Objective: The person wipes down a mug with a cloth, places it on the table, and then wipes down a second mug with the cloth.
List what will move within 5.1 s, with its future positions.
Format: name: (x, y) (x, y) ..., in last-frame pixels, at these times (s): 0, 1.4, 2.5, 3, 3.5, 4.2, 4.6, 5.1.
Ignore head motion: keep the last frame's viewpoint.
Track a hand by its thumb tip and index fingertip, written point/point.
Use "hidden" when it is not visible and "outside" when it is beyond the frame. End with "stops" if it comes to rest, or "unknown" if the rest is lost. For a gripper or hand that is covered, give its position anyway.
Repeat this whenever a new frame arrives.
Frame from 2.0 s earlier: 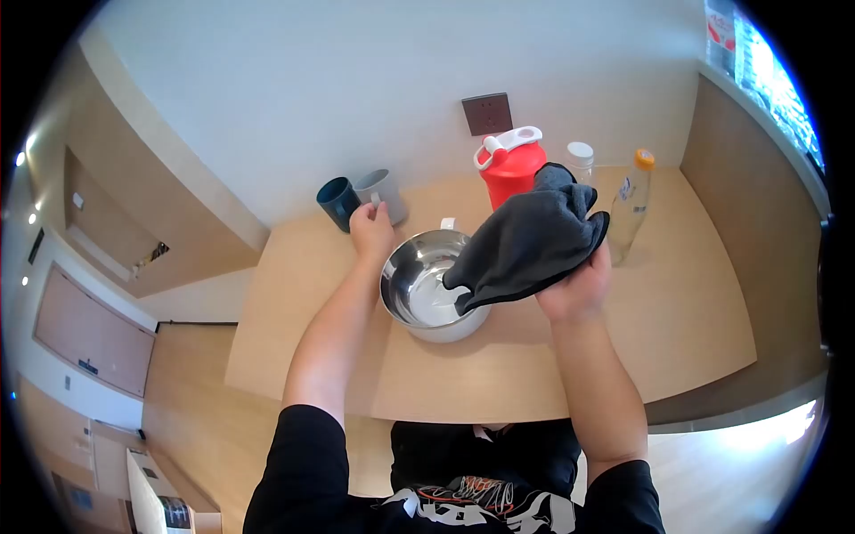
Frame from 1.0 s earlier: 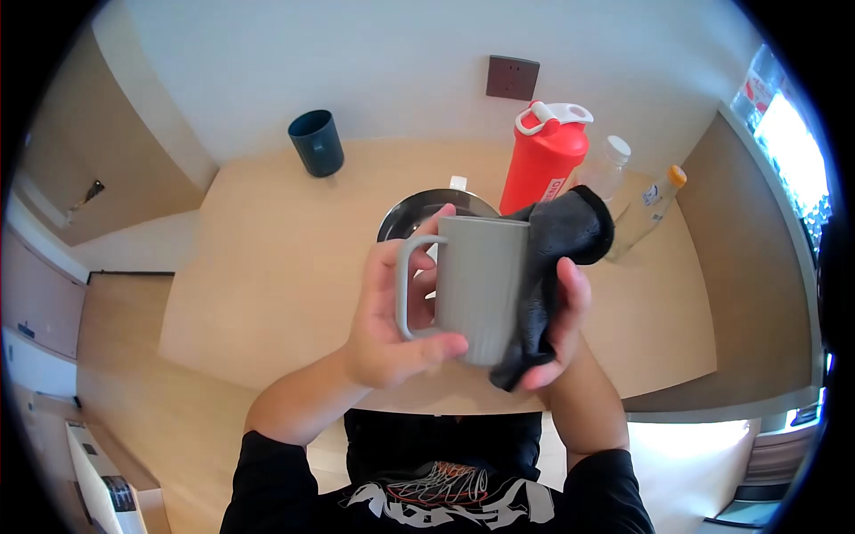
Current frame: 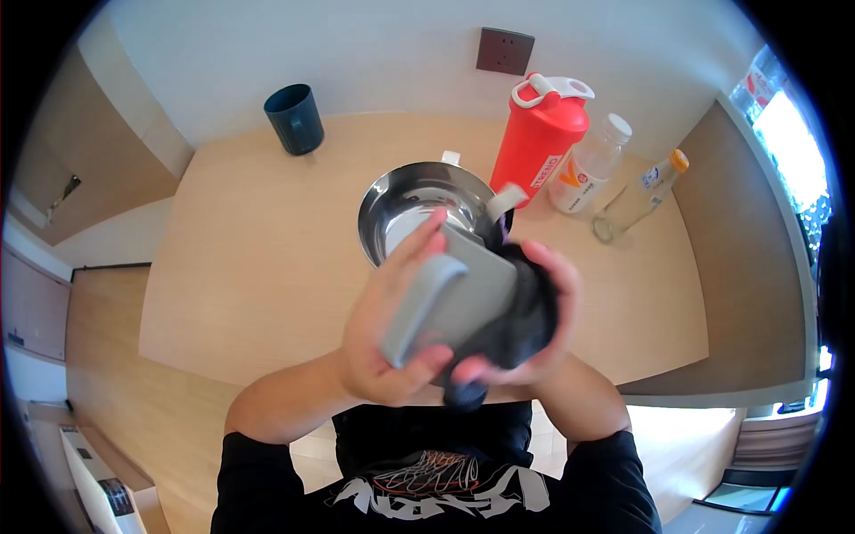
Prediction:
gray ribbed mug: (461, 296) (465, 325) (445, 303) (434, 273) (436, 264) (444, 274) (436, 264) (437, 265)
dark gray and purple cloth: (516, 318) (532, 297) (518, 303) (496, 293) (485, 292) (526, 259) (507, 278) (513, 264)
left hand: (443, 359)/(436, 232) (418, 391)/(451, 253) (319, 305)/(432, 224) (323, 241)/(415, 205) (336, 230)/(423, 202) (349, 224)/(433, 211) (343, 221)/(422, 200) (398, 287)/(439, 212)
right hand: (450, 380)/(528, 244) (509, 316)/(544, 253) (475, 337)/(520, 233) (455, 323)/(503, 218) (428, 356)/(506, 201) (490, 267)/(512, 212) (461, 304)/(499, 216) (463, 309)/(519, 194)

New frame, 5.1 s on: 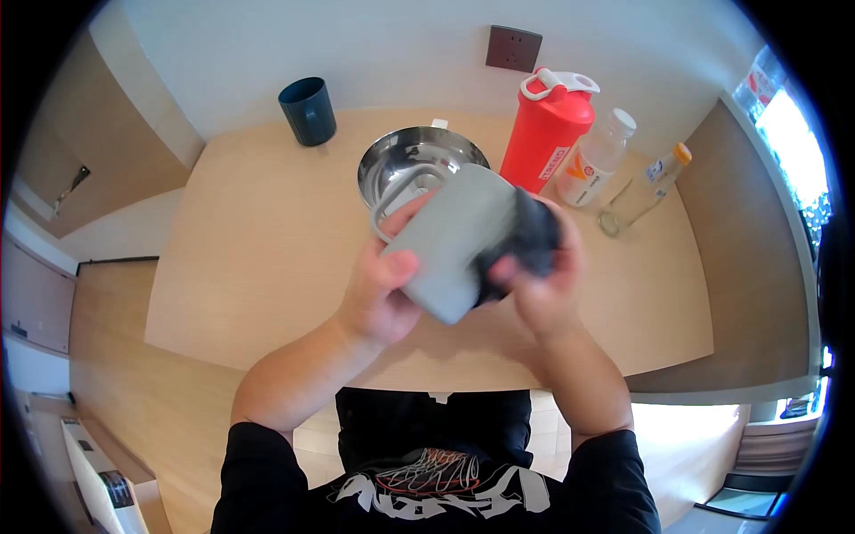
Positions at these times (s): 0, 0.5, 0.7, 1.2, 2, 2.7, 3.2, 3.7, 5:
gray ribbed mug: (452, 243) (453, 245) (464, 252) (463, 249) (489, 247) (477, 264) (482, 274) (493, 295) (472, 261)
dark gray and purple cloth: (524, 243) (531, 247) (551, 238) (554, 238) (574, 250) (547, 312) (536, 288) (573, 262) (521, 267)
left hand: (414, 259)/(453, 195) (398, 243)/(458, 203) (409, 253)/(465, 204) (398, 255)/(458, 208) (416, 262)/(443, 196) (404, 264)/(467, 222) (477, 296)/(480, 243) (468, 287)/(502, 253) (443, 231)/(485, 229)
right hand: (476, 284)/(529, 179) (495, 270)/(517, 206) (522, 237)/(530, 198) (527, 237)/(523, 201) (553, 262)/(550, 211) (474, 358)/(544, 228) (478, 338)/(517, 239) (549, 273)/(572, 214) (481, 290)/(523, 192)

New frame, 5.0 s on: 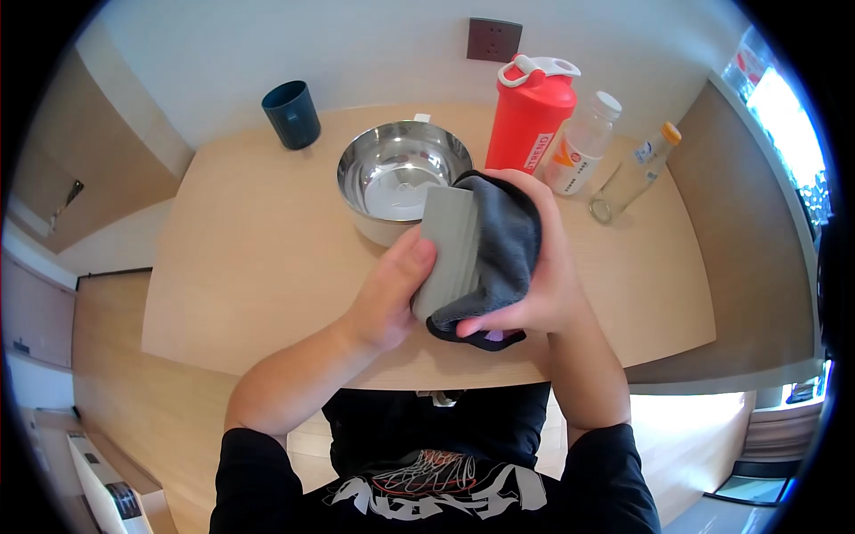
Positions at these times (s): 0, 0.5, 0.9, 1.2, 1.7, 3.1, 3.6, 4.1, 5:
gray ribbed mug: (452, 254) (434, 259) (446, 279) (434, 270) (432, 267) (441, 269) (397, 257) (432, 258) (417, 260)
dark gray and purple cloth: (500, 256) (492, 245) (536, 237) (519, 247) (512, 239) (546, 255) (503, 268) (534, 255) (508, 216)
left hand: (417, 223)/(465, 221) (410, 260)/(456, 221) (394, 272)/(469, 241) (371, 256)/(457, 228) (379, 265)/(459, 229) (441, 337)/(441, 249) (342, 281)/(419, 234) (444, 330)/(437, 221) (341, 275)/(429, 218)
right hand: (459, 282)/(497, 178) (453, 334)/(482, 184) (498, 297)/(506, 210) (491, 301)/(493, 212) (484, 315)/(480, 222) (505, 277)/(503, 240) (444, 336)/(463, 245) (537, 222)/(509, 197) (464, 251)/(472, 199)

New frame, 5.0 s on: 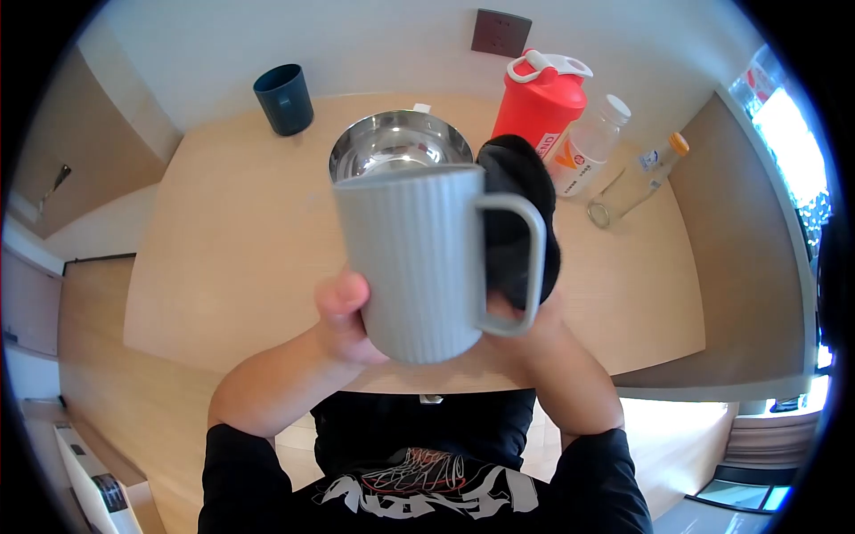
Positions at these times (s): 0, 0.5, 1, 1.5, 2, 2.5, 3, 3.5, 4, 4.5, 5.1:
gray ribbed mug: (414, 263) (411, 255) (416, 252) (421, 275) (367, 245) (409, 239) (401, 218) (393, 221) (392, 220) (415, 224) (411, 239)
dark gray and purple cloth: (516, 220) (480, 291) (507, 286) (529, 261) (472, 258) (446, 272) (421, 295) (433, 264) (434, 245) (450, 279) (399, 320)
left hand: (330, 278)/(428, 216) (343, 242)/(433, 207) (346, 222)/(435, 205) (342, 218)/(430, 210) (303, 232)/(405, 174) (358, 214)/(392, 159) (349, 202)/(408, 169) (334, 191)/(374, 141) (333, 193)/(367, 143) (348, 194)/(411, 168) (324, 216)/(431, 197)
right hand: (464, 255)/(479, 200) (447, 314)/(479, 241) (463, 300)/(482, 229) (489, 314)/(467, 266) (464, 312)/(447, 208) (427, 305)/(443, 195) (435, 304)/(450, 215) (434, 255)/(474, 170) (422, 226)/(469, 148) (419, 305)/(484, 194) (394, 351)/(397, 272)

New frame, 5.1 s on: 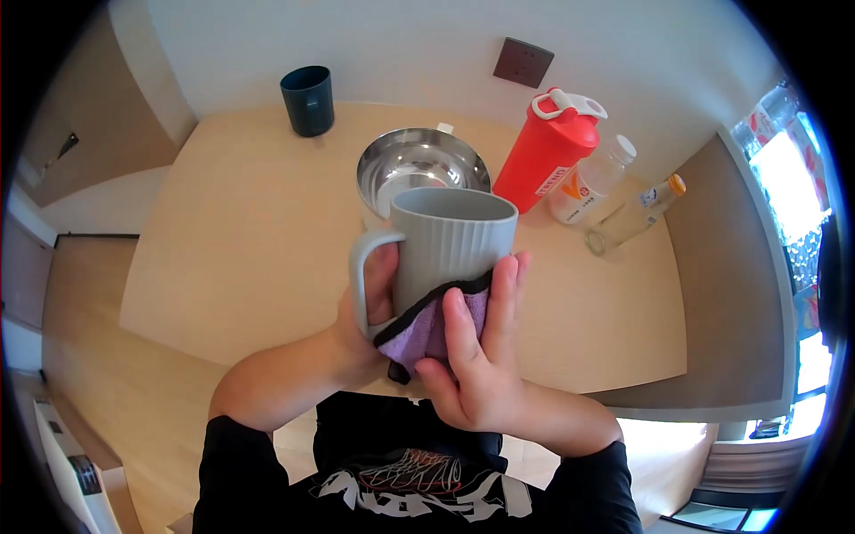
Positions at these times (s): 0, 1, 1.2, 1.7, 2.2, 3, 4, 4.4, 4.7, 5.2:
gray ribbed mug: (448, 256) (463, 246) (458, 260) (464, 247) (479, 255) (479, 265) (439, 233) (477, 257) (446, 235) (464, 247)
dark gray and purple cloth: (430, 327) (492, 275) (509, 279) (501, 289) (532, 267) (543, 261) (476, 287) (531, 256) (479, 297) (494, 313)
left hand: (375, 228)/(463, 220) (433, 267)/(469, 209) (409, 272)/(458, 220) (428, 295)/(434, 185) (455, 315)/(449, 193) (450, 344)/(432, 196) (381, 276)/(367, 182) (461, 300)/(434, 207) (435, 306)/(385, 191) (437, 309)/(417, 218)
right hand: (418, 355)/(437, 285) (506, 254)/(536, 172) (484, 299)/(520, 196) (456, 297)/(480, 200) (504, 277)/(531, 185) (514, 281)/(503, 212) (462, 302)/(450, 246) (522, 264)/(518, 201) (464, 310)/(454, 248) (481, 310)/(458, 258)

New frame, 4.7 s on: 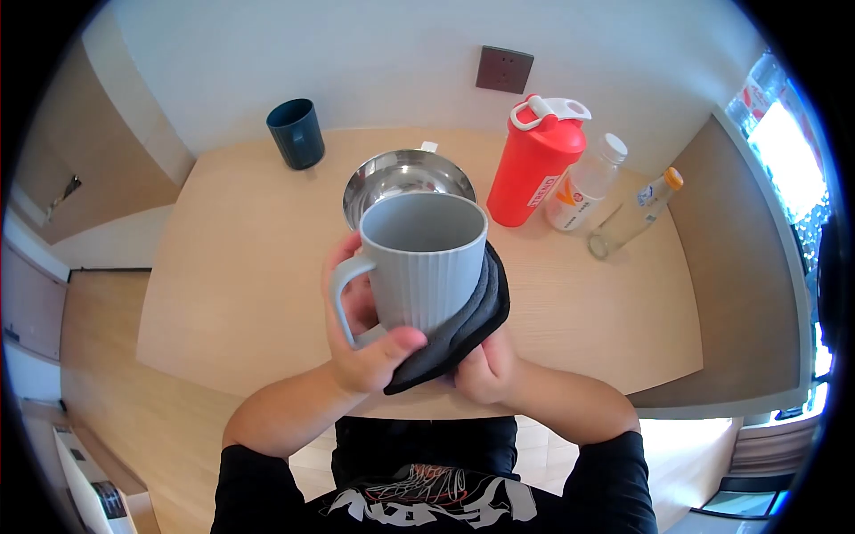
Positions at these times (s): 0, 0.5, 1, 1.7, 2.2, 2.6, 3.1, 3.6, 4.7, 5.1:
gray ribbed mug: (423, 267) (445, 275) (485, 295) (443, 247) (435, 253) (401, 261) (408, 284) (430, 271) (431, 297) (441, 307)
dark gray and purple cloth: (468, 320) (483, 336) (545, 317) (492, 309) (478, 327) (480, 328) (508, 317) (525, 308) (487, 306) (496, 290)
left hand: (414, 339)/(364, 227) (418, 341)/(400, 249) (444, 351)/(434, 269) (438, 331)/(400, 231) (403, 321)/(409, 241) (430, 333)/(413, 248) (403, 369)/(414, 263) (434, 348)/(378, 228) (378, 269)/(413, 243) (398, 377)/(404, 282)
right hand: (454, 334)/(439, 274) (471, 334)/(444, 284) (477, 313)/(511, 210) (448, 336)/(456, 249) (448, 346)/(426, 301) (435, 344)/(461, 251) (464, 332)/(457, 258) (447, 341)/(444, 260) (467, 352)/(479, 253) (525, 271)/(457, 236)

